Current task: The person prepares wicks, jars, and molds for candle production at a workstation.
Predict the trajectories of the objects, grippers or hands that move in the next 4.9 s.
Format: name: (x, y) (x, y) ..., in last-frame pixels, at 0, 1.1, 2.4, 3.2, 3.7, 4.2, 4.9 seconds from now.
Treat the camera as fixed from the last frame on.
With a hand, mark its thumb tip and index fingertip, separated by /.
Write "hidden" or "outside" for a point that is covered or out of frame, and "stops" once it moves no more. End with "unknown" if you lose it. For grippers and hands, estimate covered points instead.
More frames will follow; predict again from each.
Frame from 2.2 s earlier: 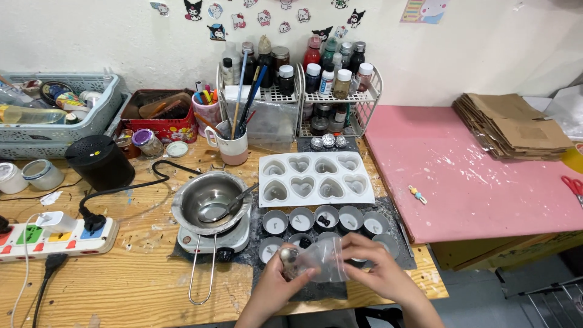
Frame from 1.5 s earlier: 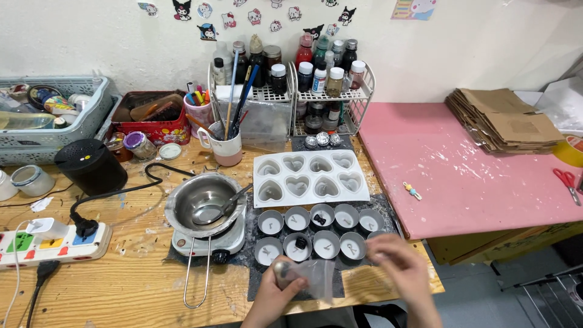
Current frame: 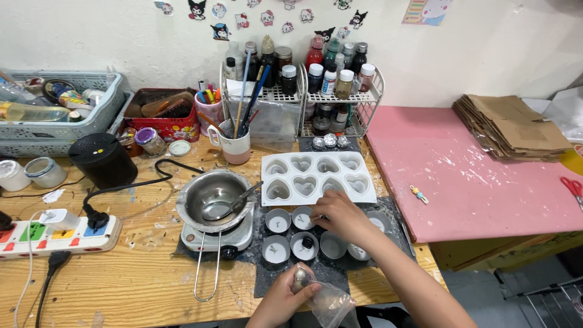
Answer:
clear plastic zip bag: (328, 302) (327, 303) (320, 263) (322, 267) (313, 265) (314, 267) (316, 269)
large pearl bead: (301, 274) (302, 275) (297, 253) (300, 256) hidden hidden hidden
left hand: (317, 286)/(313, 282) (318, 288)/(313, 283) (303, 260)/(310, 257) (301, 256)/(314, 257) (285, 255)/(304, 260) stops
right hand: (317, 224)/(315, 219) (312, 222)/(313, 219) (324, 268)/(316, 258) (324, 274)/(321, 262) (369, 221)/(367, 215) (349, 219)/(350, 215) (350, 220)/(351, 218)

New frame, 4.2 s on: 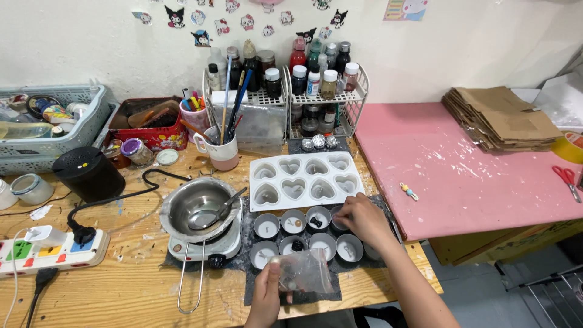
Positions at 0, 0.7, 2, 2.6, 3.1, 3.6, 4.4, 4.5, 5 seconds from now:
clear plastic zip bag: (303, 272) (305, 274) (316, 269) (319, 283) (321, 288) (328, 304) (326, 303) (324, 303) (313, 264)
black bow charm: hidden hidden hidden hidden (356, 274) (320, 252) stops
large pearl bead: hidden hidden hidden hidden hidden (301, 282) (299, 280) (297, 281) (296, 269)
left hand: (274, 264)/(294, 266) (275, 263)/(296, 267) (293, 260)/(303, 272) (292, 269)/(303, 277) (292, 276)/(301, 286) (302, 286)/(303, 297) (299, 284)/(305, 292) (296, 282)/(305, 291) (283, 258)/(297, 258)
right hand: (338, 221)/(339, 218) (338, 223)/(340, 221) (319, 278)/(308, 264) (323, 296)/(320, 284) (363, 282)/(357, 274) (323, 255)/(322, 247) (324, 260)/(321, 256) (322, 261)/(322, 258) (341, 264)/(340, 256)

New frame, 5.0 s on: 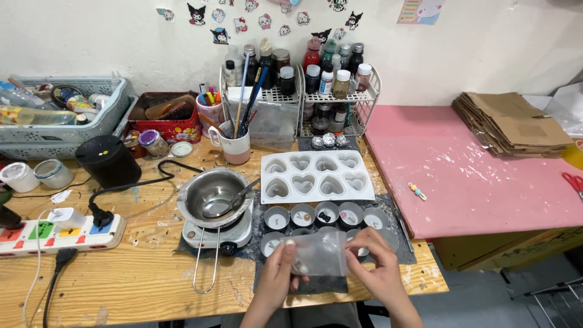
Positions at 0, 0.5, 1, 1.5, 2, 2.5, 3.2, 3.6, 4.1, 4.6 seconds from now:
clear plastic zip bag: (319, 254) (327, 257) (321, 261) (321, 265) (318, 265) (319, 257) (319, 269) (319, 269) (321, 272) (327, 272)
left hand: (290, 248)/(303, 249) (315, 269)/(315, 262) (311, 268)/(313, 258) (309, 272)/(312, 264) (308, 273)/(310, 265) (307, 267)/(309, 260) (301, 266)/(315, 250) (306, 268)/(307, 252) (306, 273)/(315, 257) (306, 267)/(310, 256)
right hand: (347, 254)/(346, 246) (332, 269)/(324, 258) (328, 272)/(322, 261) (378, 216)/(376, 210) (368, 218)/(369, 216) (351, 260)/(345, 252) (321, 274)/(309, 263) (324, 274)/(312, 262) (322, 279)/(314, 263) (325, 280)/(322, 263)

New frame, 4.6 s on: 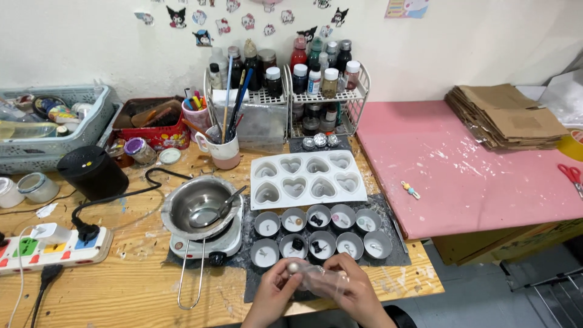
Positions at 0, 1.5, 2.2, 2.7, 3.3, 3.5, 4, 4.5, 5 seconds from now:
clear plastic zip bag: (321, 281) (302, 272) (322, 272) (316, 260) (313, 266) (307, 264) (307, 266) (309, 269) (305, 276)
large pearl bead: (293, 267) (278, 259) (295, 255) (288, 246) (288, 255) (283, 254) (284, 254) (287, 258) (281, 264)
left hand: (300, 276)/(305, 264) (283, 263)/(289, 256) (295, 257)/(308, 250) (291, 250)/(299, 239) (298, 278)/(296, 240) (296, 274)/(286, 237) (291, 272)/(287, 243) (292, 275)/(290, 246) (283, 280)/(283, 259)
right hand: (319, 289)/(315, 273) (345, 261)/(342, 249) (344, 273)/(334, 259) (341, 271)/(339, 253) (320, 275)/(307, 262) (315, 278)/(304, 267) (309, 278)/(301, 266) (304, 284)/(300, 269) (302, 289)/(298, 276)

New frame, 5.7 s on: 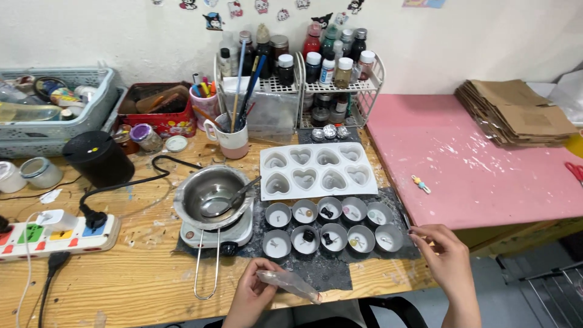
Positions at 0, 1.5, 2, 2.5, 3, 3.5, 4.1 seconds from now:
clear plastic zip bag: (291, 284) (286, 281) (330, 259) (327, 257) (327, 254) (327, 258) (322, 255)
small dark red charm: (409, 231) (380, 242) (380, 244) stops
large pearl bead: hidden (264, 271) (304, 245) stops
left hand: (275, 285)/(273, 270) (273, 282)/(271, 267) (306, 258)/(310, 242) (296, 253)/(307, 243) (300, 262)/(306, 248) (299, 259)/(301, 254) (301, 260)/(303, 256)
right hand: (416, 236)/(416, 226) (387, 254)/(382, 244) (359, 270)/(352, 258) (349, 265)/(338, 248) (330, 262)/(319, 254) (321, 269)/(315, 255) (324, 263)/(319, 255)

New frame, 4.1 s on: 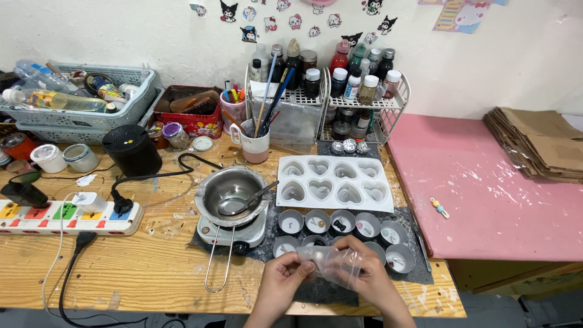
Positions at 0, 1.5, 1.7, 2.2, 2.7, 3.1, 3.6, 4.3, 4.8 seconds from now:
clear plastic zip bag: (332, 264) (327, 259) (313, 258) (311, 278) (316, 288) (317, 289) (316, 289) (313, 276) (320, 241)
large pearl bead: (318, 255) (321, 255) (333, 256) (341, 229) (295, 224) stops
left hand: (311, 267)/(313, 264) (301, 265)/(304, 256) (292, 263)/(294, 256) (287, 281)/(286, 275) (289, 287)/(286, 281) (290, 288)/(288, 280) (291, 286)/(288, 280) (287, 277)/(287, 273) (299, 248)/(298, 242)
right hand: (334, 272)/(330, 263) (325, 262)/(321, 247) (338, 264)/(331, 252) (347, 234)/(345, 220) (297, 229)/(298, 221) (293, 227)/(294, 222) (301, 230)/(299, 228) (301, 228)/(305, 230) (355, 250)/(348, 243)

